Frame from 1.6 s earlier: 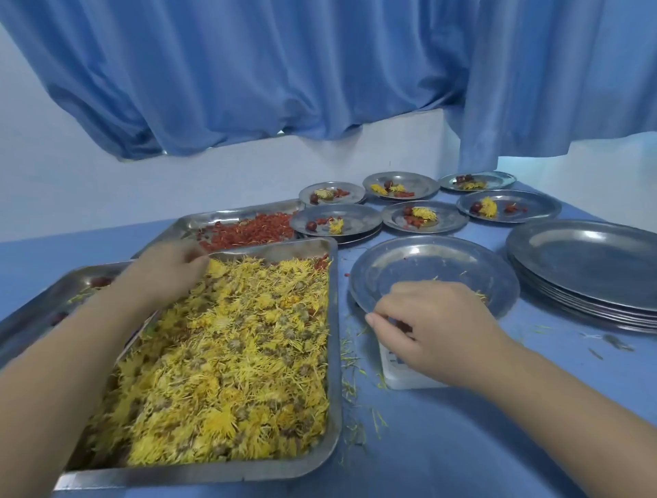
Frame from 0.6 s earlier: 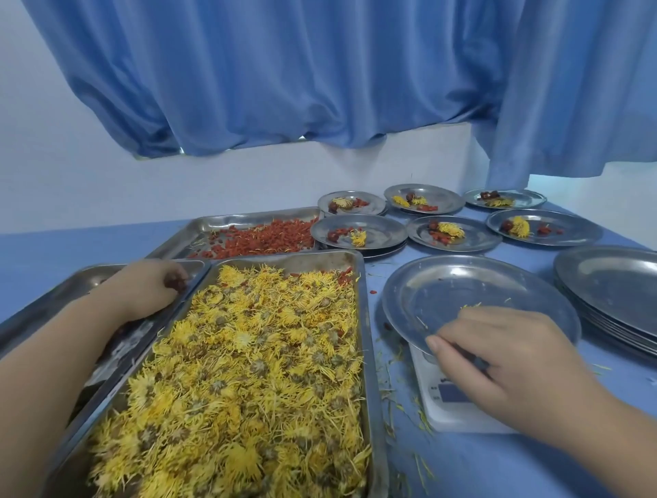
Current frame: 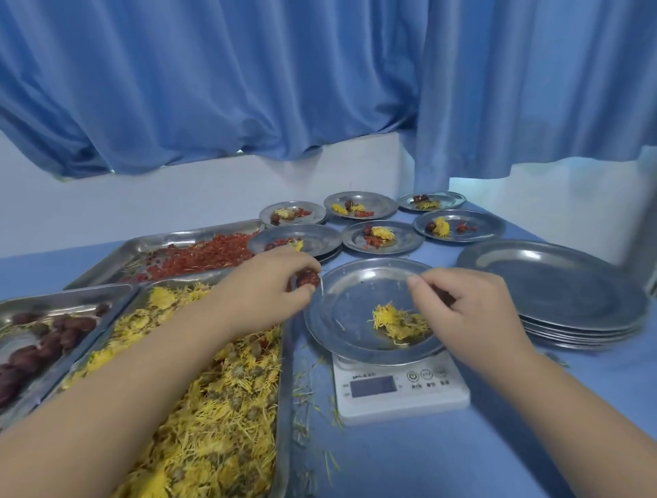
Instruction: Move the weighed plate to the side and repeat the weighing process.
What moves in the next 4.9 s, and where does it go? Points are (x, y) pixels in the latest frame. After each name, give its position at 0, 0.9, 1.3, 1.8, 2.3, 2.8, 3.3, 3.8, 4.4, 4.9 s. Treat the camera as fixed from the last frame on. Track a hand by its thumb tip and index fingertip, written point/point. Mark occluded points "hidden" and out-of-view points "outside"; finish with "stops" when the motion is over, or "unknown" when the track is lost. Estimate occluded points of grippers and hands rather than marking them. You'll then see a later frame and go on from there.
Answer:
dried red date: (307, 278) (359, 309) stops
pinch of red goji berries: hidden hidden hidden hidden hidden hidden (214, 250) (224, 253) (366, 275) (376, 289)
left hand: (315, 284)/(327, 272) (209, 239)/(212, 239) (222, 253)/(224, 250) (231, 263)/(240, 263) (221, 274)/(224, 272) (211, 261)/(217, 263) (216, 244)/(218, 243) (229, 244)/(232, 240) (367, 263)/(375, 255) (379, 263)/(385, 260)
right hand: (413, 277)/(436, 313) (340, 238)/(367, 254) (344, 235)/(365, 253) (345, 239)/(367, 256) (343, 239)/(359, 254) (347, 237)/(367, 254) (354, 235)/(377, 247) (359, 232)/(387, 243) (403, 224)/(409, 238) (461, 297)/(497, 321)

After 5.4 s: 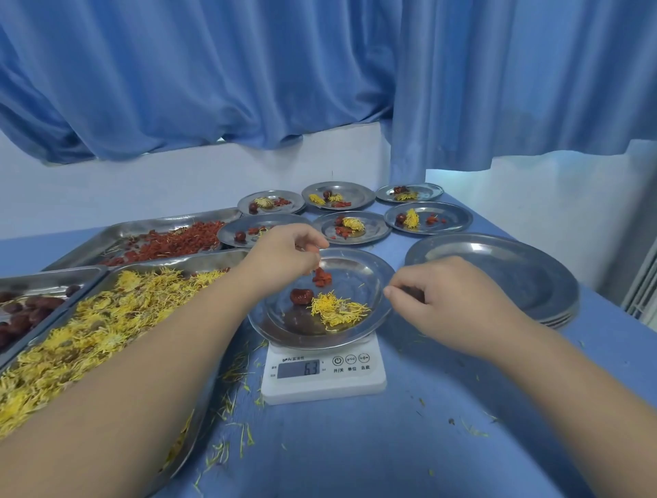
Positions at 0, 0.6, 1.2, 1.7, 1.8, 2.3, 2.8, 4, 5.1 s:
round steel plate: (322, 298) (322, 298) (322, 298) (323, 291) (322, 277) (328, 201) (337, 218) (344, 221) (344, 221)
round steel plate: (495, 273) (495, 273) (495, 273) (495, 273) (495, 273) (495, 273) (495, 273) (495, 273) (448, 252)
dried red date: (301, 297) (301, 297) (301, 297) (302, 290) (302, 277) (312, 207) (321, 214) (326, 213) (326, 213)
pinch of red goji berries: (321, 277) (321, 277) (321, 277) (318, 274) (317, 261) (332, 196) (343, 214) stops
clump of yellow chrysanthemum: (338, 311) (338, 311) (338, 311) (341, 302) (340, 289) (333, 210) (340, 225) (343, 231) (343, 231)
left hand: (317, 255)/(328, 247) (302, 247)/(313, 235) (245, 237)/(256, 240) (204, 236)/(227, 247) (198, 232)/(221, 239) (186, 235)/(210, 231) (175, 237)/(203, 228) (238, 242)/(250, 243) (245, 251)/(255, 253)
right hand: (387, 286)/(404, 306) (381, 292)/(394, 310) (382, 294)/(394, 301) (386, 297)/(390, 292) (385, 285)/(390, 279) (367, 212)/(364, 203) (359, 224)/(369, 222) (344, 219)/(344, 215) (450, 267)/(438, 267)

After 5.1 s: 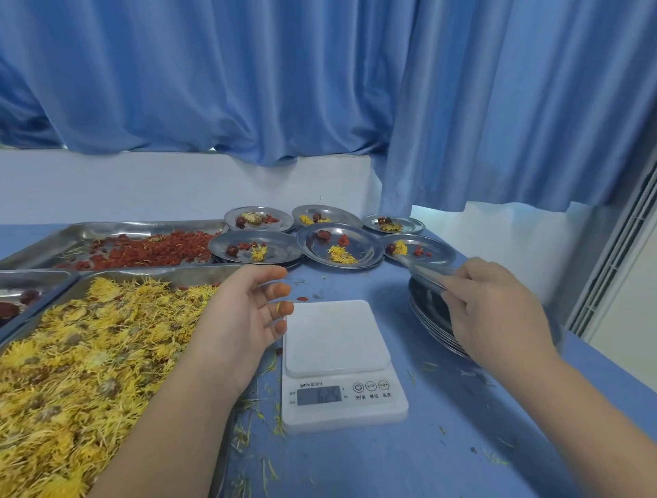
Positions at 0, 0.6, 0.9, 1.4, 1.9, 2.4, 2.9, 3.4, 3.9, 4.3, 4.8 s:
round steel plate: (452, 284) (334, 318) (334, 324) (339, 321) stops
left hand: (276, 269)/(287, 271) (245, 261)/(257, 263) (244, 261)/(258, 263) (245, 264)/(257, 265) (250, 264)/(264, 265) (256, 268)/(269, 268) (266, 268)/(277, 267) (144, 250)/(162, 257) (216, 302)/(218, 289) (192, 283)/(187, 291) (180, 310)/(178, 313)
right hand: (463, 299)/(453, 299) (373, 352)/(361, 352) (354, 394)/(357, 370) (384, 397)/(394, 377) (384, 433)/(385, 387) (389, 427)/(392, 391) (372, 385)/(386, 389) (358, 345)/(383, 376) (354, 342)/(380, 374) (354, 346)/(382, 375) (354, 351)/(385, 380)

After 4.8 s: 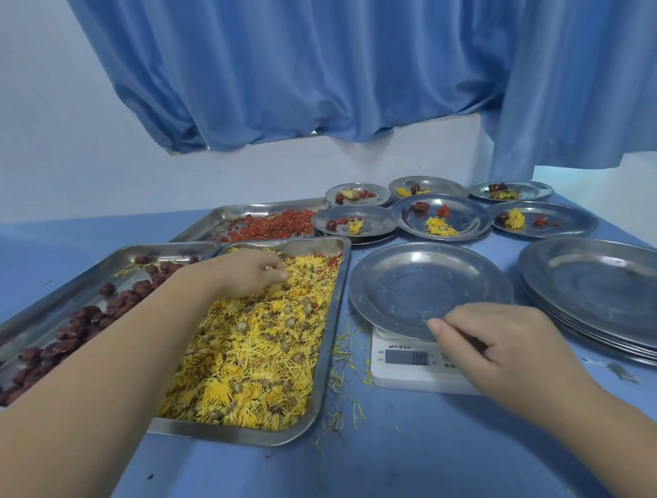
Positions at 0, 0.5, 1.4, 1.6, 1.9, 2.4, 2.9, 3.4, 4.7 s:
clump of yellow chrysanthemum: hidden hidden (285, 279) (291, 281) (245, 259) (335, 258) (420, 281) (417, 286) (417, 286)
left hand: (288, 274)/(287, 277) (280, 260)/(279, 269) (298, 260)/(296, 269) (288, 264)/(286, 270) (244, 241)/(239, 251) (336, 235)/(338, 249) (429, 279)/(439, 259) (413, 269)/(414, 274) (188, 242)/(185, 245)
right hand: (439, 317)/(474, 351) (437, 320)/(476, 353) (343, 333)/(351, 333) (284, 305)/(308, 279) (288, 308)/(281, 306) (393, 296)/(395, 303) (473, 273)/(470, 282) (450, 283)/(445, 291) (316, 310)/(321, 317)

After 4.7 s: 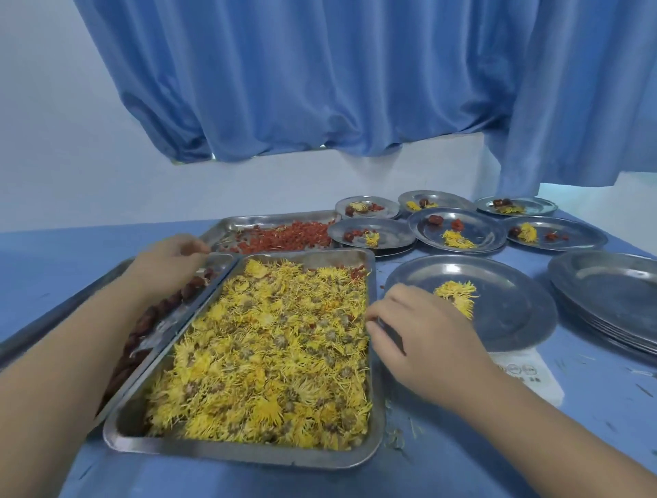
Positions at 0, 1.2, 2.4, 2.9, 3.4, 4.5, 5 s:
dried red date: hidden (219, 267) (421, 291) stops
left hand: (215, 253)/(211, 255) (217, 265)/(221, 261) (337, 237)/(340, 237) (285, 233)/(282, 241) (293, 254)/(280, 256) (290, 244)/(296, 244) (290, 232)/(295, 234)
right hand: (370, 322)/(371, 330) (388, 309)/(384, 323) (415, 205)/(416, 219) (434, 222)/(435, 230) (428, 227)/(434, 238) (428, 225)/(436, 239) (429, 221)/(436, 236)

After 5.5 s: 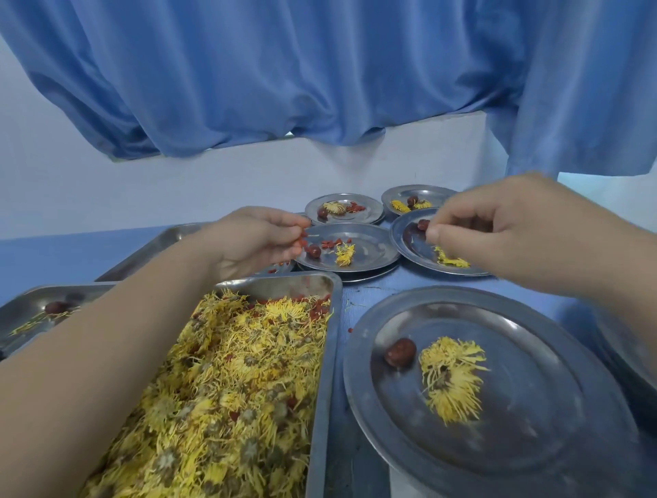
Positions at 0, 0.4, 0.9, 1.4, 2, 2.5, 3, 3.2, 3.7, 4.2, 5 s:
round steel plate: (485, 390) (485, 390) (485, 390) (485, 390) (485, 390) (485, 390) (485, 390) (465, 379) (498, 333) (603, 186) (575, 226)
dried red date: (400, 353) (400, 353) (400, 353) (400, 353) (400, 353) (400, 353) (400, 353) (400, 350) (425, 303) (535, 180) (536, 220)
pinch of red goji berries: (302, 240) (450, 289) (488, 327) (490, 336) (490, 336) (490, 336) (490, 336) (491, 339) (523, 297) (626, 179) (603, 225)
clump of yellow chrysanthemum: (452, 378) (452, 378) (452, 378) (452, 378) (452, 378) (452, 378) (452, 378) (450, 373) (484, 328) (588, 189) (565, 227)
left hand: (295, 238)/(308, 228) (449, 279)/(477, 274) (489, 303)/(508, 284) (500, 293)/(504, 278) (508, 303)/(512, 267) (455, 290)/(468, 278) (346, 305)/(356, 301) (332, 296)/(356, 298) (313, 252)/(360, 264) (447, 174)/(481, 174) (430, 198)/(456, 196)
right hand: (428, 231)/(440, 254) (641, 252)/(643, 285) outside outside outside outside (619, 421)/(651, 434) (609, 422)/(625, 419) (650, 377)/outside outside (652, 246)/(641, 236)

